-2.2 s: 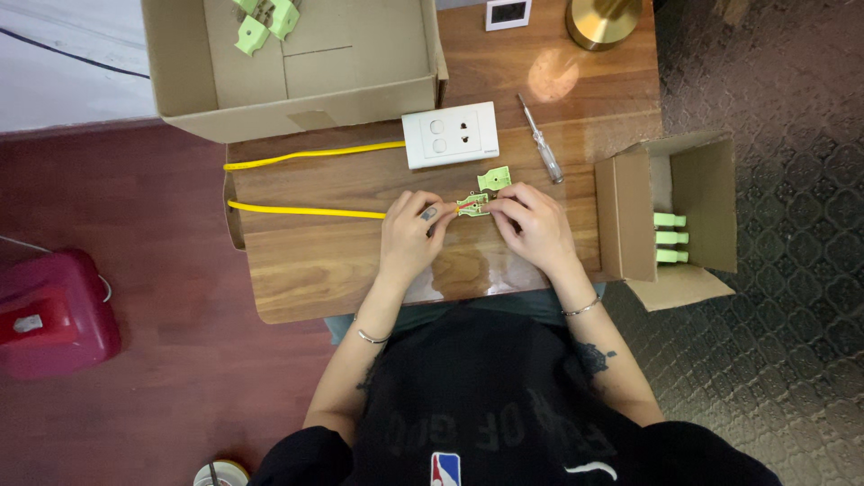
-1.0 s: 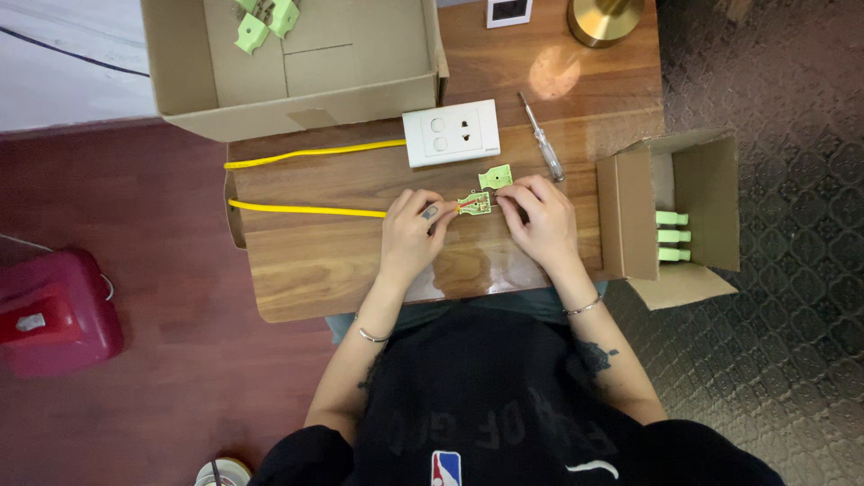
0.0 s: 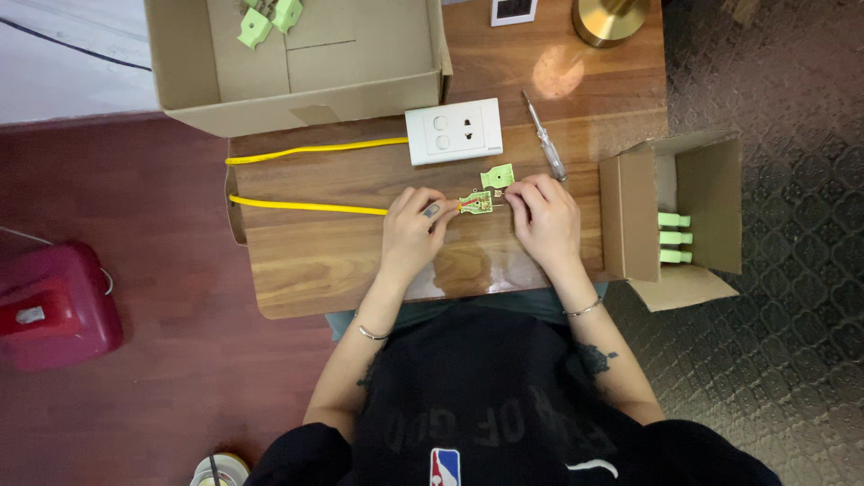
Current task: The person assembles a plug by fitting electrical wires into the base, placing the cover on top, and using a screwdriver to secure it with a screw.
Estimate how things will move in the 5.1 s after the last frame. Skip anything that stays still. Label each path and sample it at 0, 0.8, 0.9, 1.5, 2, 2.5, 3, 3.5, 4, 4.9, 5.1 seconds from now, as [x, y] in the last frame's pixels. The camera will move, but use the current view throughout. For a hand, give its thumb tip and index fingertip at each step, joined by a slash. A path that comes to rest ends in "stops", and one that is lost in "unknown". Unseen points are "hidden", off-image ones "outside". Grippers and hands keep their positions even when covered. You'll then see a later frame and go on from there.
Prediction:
right hand: [510, 193]/[510, 195] [504, 197]/[495, 202] [505, 197]/[496, 203] [506, 199]/[499, 207] [508, 200]/[501, 207] [506, 199]/[502, 208] [505, 199]/[498, 206] [493, 202]/[491, 199] [491, 205]/[489, 199] stops

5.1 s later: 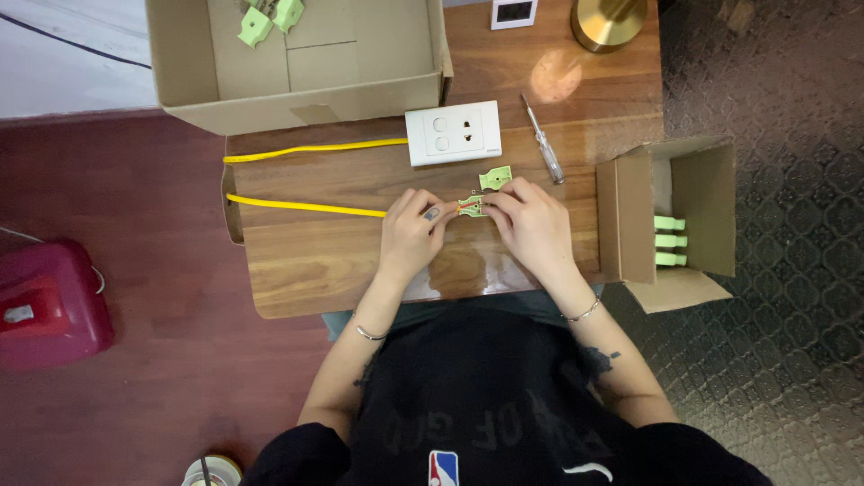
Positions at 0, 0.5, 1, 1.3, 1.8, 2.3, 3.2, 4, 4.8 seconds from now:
green plug cover: [495, 178] [495, 178] [496, 175] [503, 173] [501, 173] [501, 181] [475, 206] stops
left hand: [454, 210]/[455, 210] [454, 210]/[454, 209] [455, 210]/[455, 209] [455, 210]/[454, 210] [455, 210]/[456, 210] [454, 209]/[455, 207] [455, 209]/[453, 209] [455, 212]/[453, 209] [471, 213]/[473, 204]
right hand: [487, 208]/[488, 205] [507, 193]/[497, 184] [508, 185]/[502, 175] [511, 181]/[509, 165] [499, 187]/[512, 163] [500, 193]/[508, 169] [480, 214]/[481, 194] [479, 216]/[480, 197] [487, 214]/[485, 202]

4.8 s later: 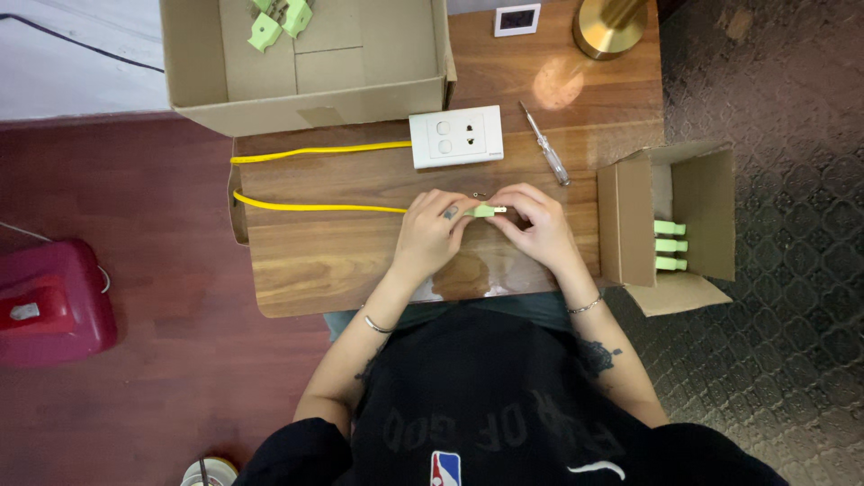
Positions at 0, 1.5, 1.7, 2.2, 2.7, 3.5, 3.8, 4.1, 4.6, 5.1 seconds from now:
left hand: [473, 215]/[475, 206] [465, 205]/[466, 207] [461, 202]/[461, 206] [461, 202]/[461, 195] [461, 199]/[458, 196] [478, 219]/[475, 213] [477, 219]/[475, 211] [474, 222]/[472, 217] [473, 224]/[470, 219] [474, 229]/[471, 216]

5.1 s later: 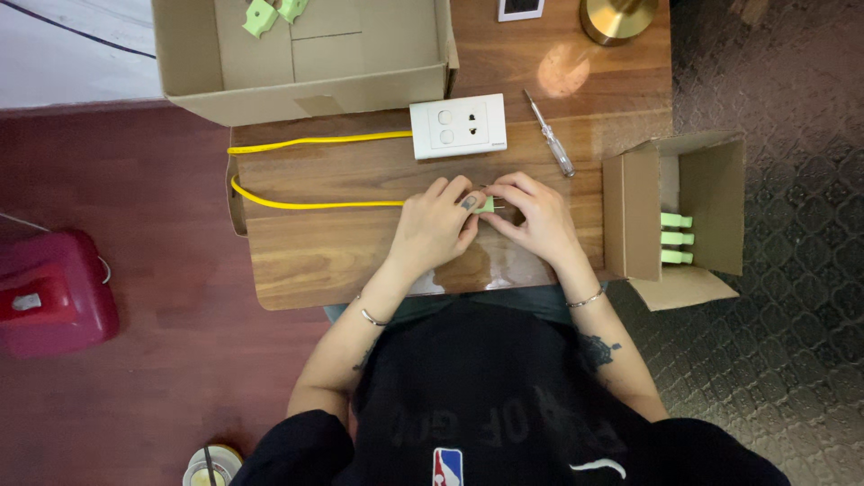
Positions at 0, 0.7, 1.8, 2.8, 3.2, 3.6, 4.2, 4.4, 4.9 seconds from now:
green plug base: [483, 205] [483, 204] [473, 170] [476, 170] [475, 174] [474, 175] [477, 180] [476, 176] [477, 171]
green plug cover: [485, 205] [484, 206] [473, 171] [476, 171] [478, 175] [477, 177] [480, 181] [479, 178] [477, 173]
left hand: [475, 222]/[473, 208] [469, 213]/[473, 209] [467, 186]/[469, 172] [472, 186]/[471, 174] [476, 191]/[473, 178] [479, 193]/[475, 181] [481, 195]/[479, 183] [479, 195]/[476, 182] [472, 186]/[473, 176]
right hand: [485, 215]/[484, 194] [486, 215]/[483, 196] [506, 187]/[499, 183] [492, 185]/[492, 184] [491, 176]/[492, 178] [485, 180]/[489, 181] [482, 183]/[494, 182] [485, 180]/[493, 178] [542, 165]/[552, 146]

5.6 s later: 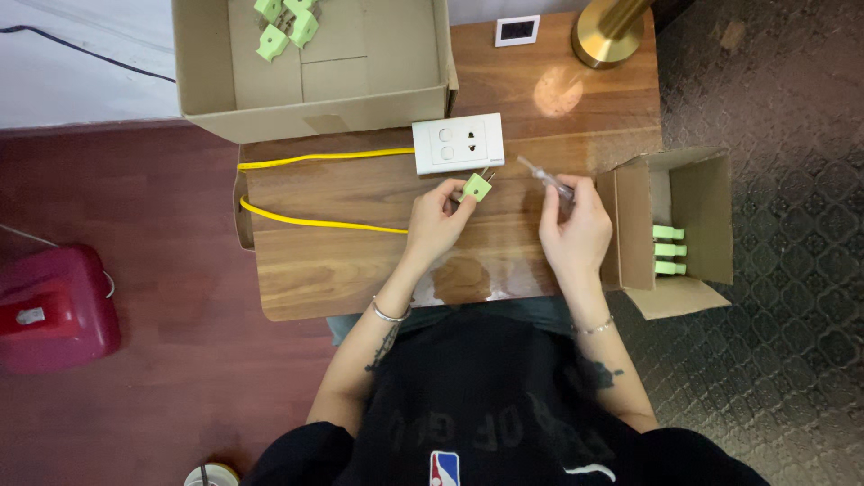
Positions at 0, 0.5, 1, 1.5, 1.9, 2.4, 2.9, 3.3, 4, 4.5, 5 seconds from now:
clear-handled screwdriver: [544, 178] [525, 217] [511, 213] [510, 213] [509, 212] [506, 208] stops
right hand: [551, 192]/[558, 185] [531, 230]/[530, 219] [520, 227]/[520, 217] [517, 222]/[523, 203] [514, 231]/[519, 207] [511, 216]/[516, 198] [513, 221]/[522, 212] [510, 223]/[519, 205] [512, 214]/[515, 192] [512, 210]/[515, 197] [519, 219]/[516, 197]

